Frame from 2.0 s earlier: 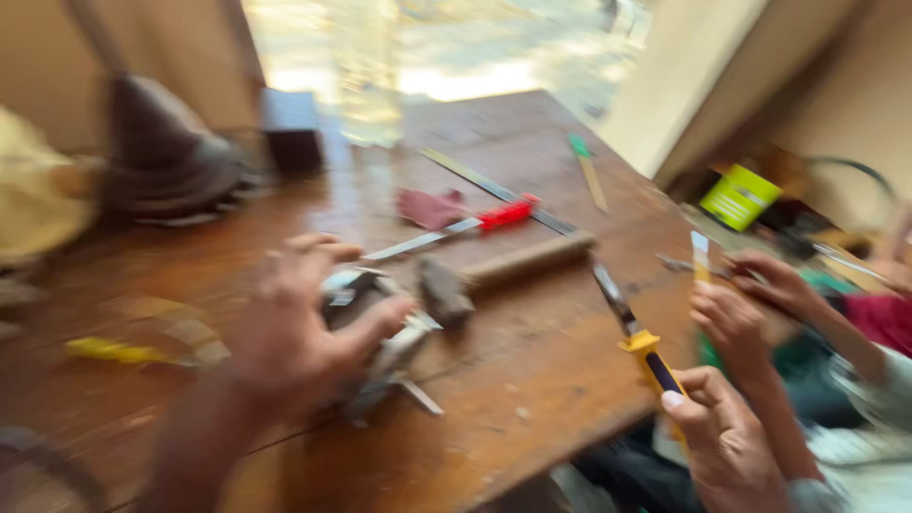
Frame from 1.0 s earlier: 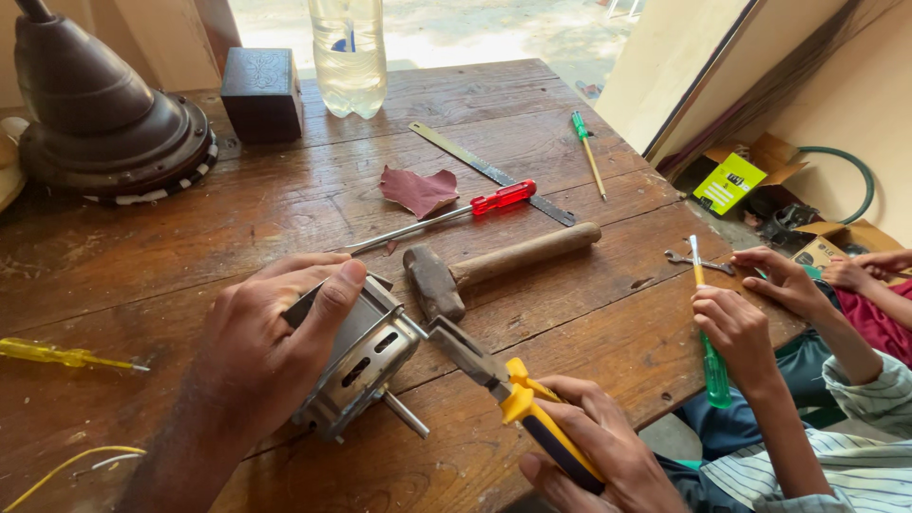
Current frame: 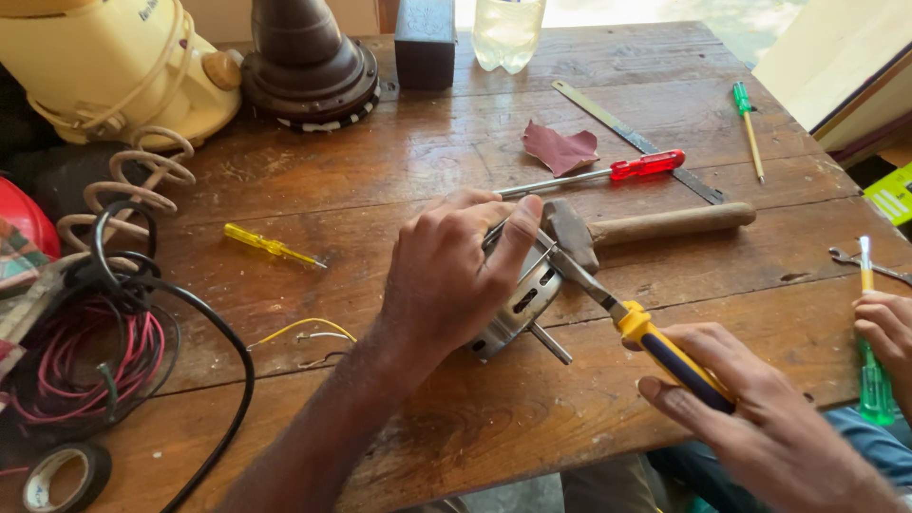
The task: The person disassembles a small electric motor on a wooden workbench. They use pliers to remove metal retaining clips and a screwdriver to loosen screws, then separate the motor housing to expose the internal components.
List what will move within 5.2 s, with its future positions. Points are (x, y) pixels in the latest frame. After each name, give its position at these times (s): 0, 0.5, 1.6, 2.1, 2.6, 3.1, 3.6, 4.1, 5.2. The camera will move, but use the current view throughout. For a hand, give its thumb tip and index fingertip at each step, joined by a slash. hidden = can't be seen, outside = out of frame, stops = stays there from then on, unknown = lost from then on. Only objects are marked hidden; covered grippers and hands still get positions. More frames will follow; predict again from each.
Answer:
yellow and blue handled pliers: (638, 328) (641, 322) (635, 313) (647, 315) (644, 314) (633, 322) (635, 336) (624, 340) (652, 316)
left hand: (535, 208)/(521, 233) (527, 215)/(511, 250) (514, 221)/(487, 261) (527, 228)/(498, 251) (512, 223)/(495, 248) (513, 226)/(498, 247) (520, 230)/(502, 241) (513, 232)/(496, 237) unknown
right hand: (654, 395)/(651, 357) (653, 386)/(652, 349) (642, 390)/(664, 321) (668, 393)/(638, 341) (671, 388)/(690, 337) (640, 397)/(652, 338) (654, 408)/(637, 367) (623, 400)/(610, 378) (661, 372)/(717, 336)

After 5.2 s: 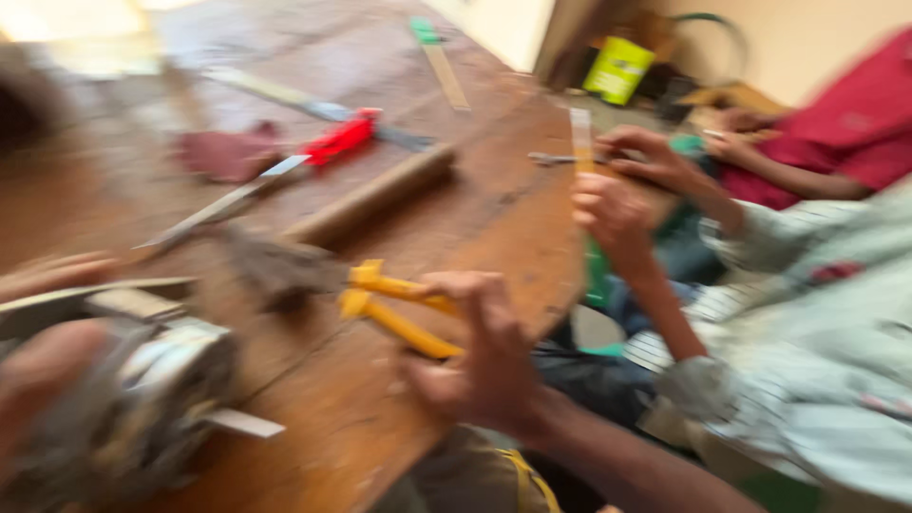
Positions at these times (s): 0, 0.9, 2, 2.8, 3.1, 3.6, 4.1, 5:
small silver electric motor: hidden (70, 386) (83, 381) (104, 389) (106, 398) (103, 391) (101, 390) (114, 384)
yellow and blue handled pliers: (368, 295) (496, 273) (380, 287) (337, 300) (353, 290) (372, 292) (384, 292) (391, 274)
right hand: (408, 347)/(432, 286) (475, 324)/(500, 299) (411, 358)/(420, 315) (355, 361)/(355, 290) (373, 358)/(388, 289) (400, 344)/(394, 321) (418, 341)/(404, 323) (427, 332)/(419, 308)

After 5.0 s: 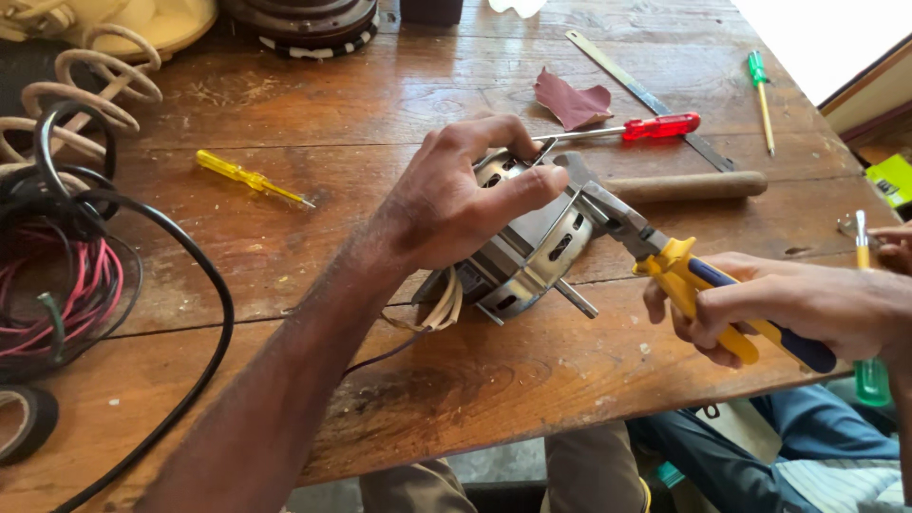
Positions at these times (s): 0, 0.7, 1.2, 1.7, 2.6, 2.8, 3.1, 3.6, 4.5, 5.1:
yellow and blue handled pliers: (673, 266) (690, 265) (672, 289) (671, 265) (661, 269) (656, 269) (681, 285) (671, 266) (673, 260) (676, 251)
right hand: (694, 329)/(670, 308) (693, 337)/(715, 290) (705, 328)/(676, 305) (693, 305)/(683, 284) (661, 338)/(656, 313) (674, 337)/(684, 289) (708, 336)/(680, 315) (691, 318)/(685, 291) (684, 323)/(672, 307) (671, 319)/(688, 291)

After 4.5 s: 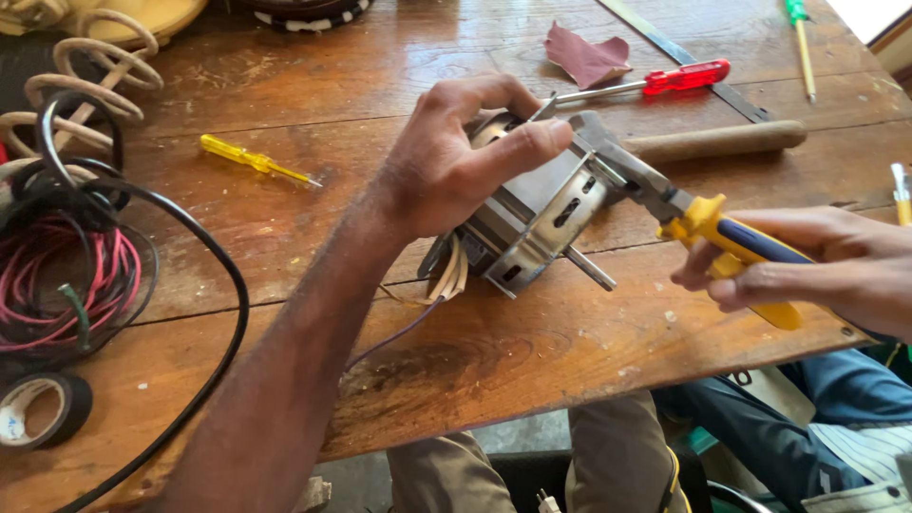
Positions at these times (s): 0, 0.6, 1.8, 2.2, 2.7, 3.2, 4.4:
right hand: (714, 291)/(701, 274) (700, 287)/(719, 257) (694, 282)/(702, 276) (713, 308)/(692, 269) (694, 294)/(686, 259) (694, 292)/(706, 247) (686, 276)/(712, 238)

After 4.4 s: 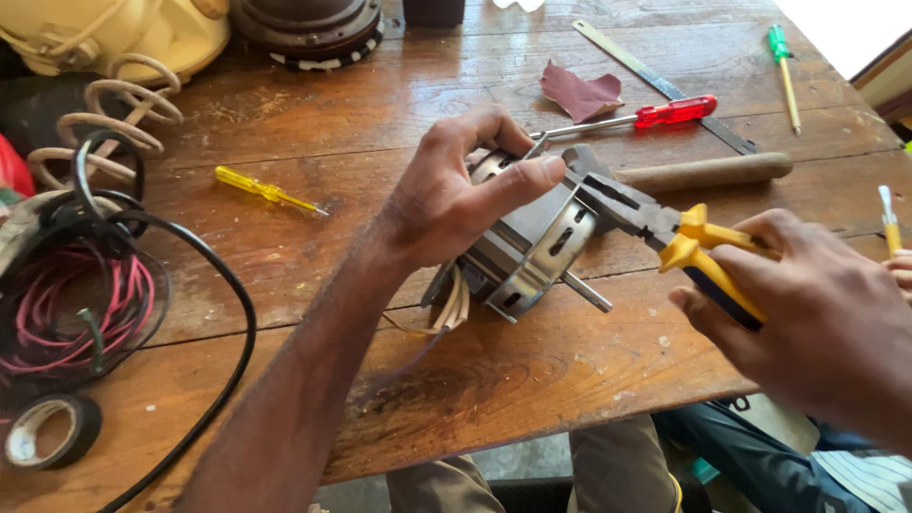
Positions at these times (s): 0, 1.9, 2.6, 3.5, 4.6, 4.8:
small silver electric motor: (524, 231) (528, 228) (521, 232) (534, 218) (556, 216) (575, 204)
yellow and blue handled pliers: (691, 239) (771, 254) stops
left hand: (550, 177)/(530, 167) (539, 184)/(523, 166) (562, 176)/(546, 174) (558, 172)/(539, 160) (573, 175)/(541, 155) (606, 156)/(573, 141)
right hand: (679, 304)/(704, 267) outside/(891, 277) (703, 157)/(660, 159) (653, 160)/(612, 157) (611, 191)/(598, 195) (611, 179)/(602, 177)

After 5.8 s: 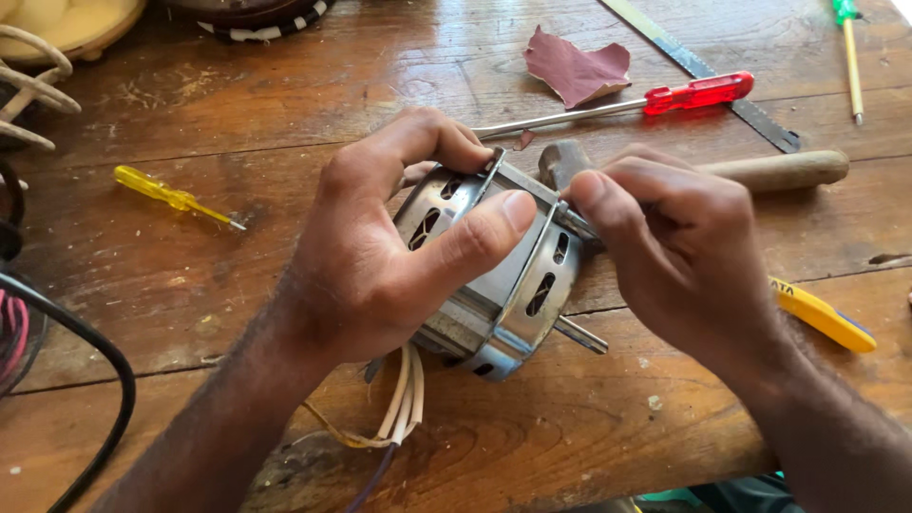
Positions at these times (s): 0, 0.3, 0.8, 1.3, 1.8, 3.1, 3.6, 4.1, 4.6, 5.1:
right hand: (610, 171)/(586, 203) (634, 172)/(615, 224) (585, 199)/(593, 213) (649, 204)/(626, 219) (646, 188)/(608, 204) (637, 201)/(582, 206) (650, 200)/(593, 196) (648, 212)/(594, 199) (639, 237)/(588, 212) (657, 239)/(594, 203)

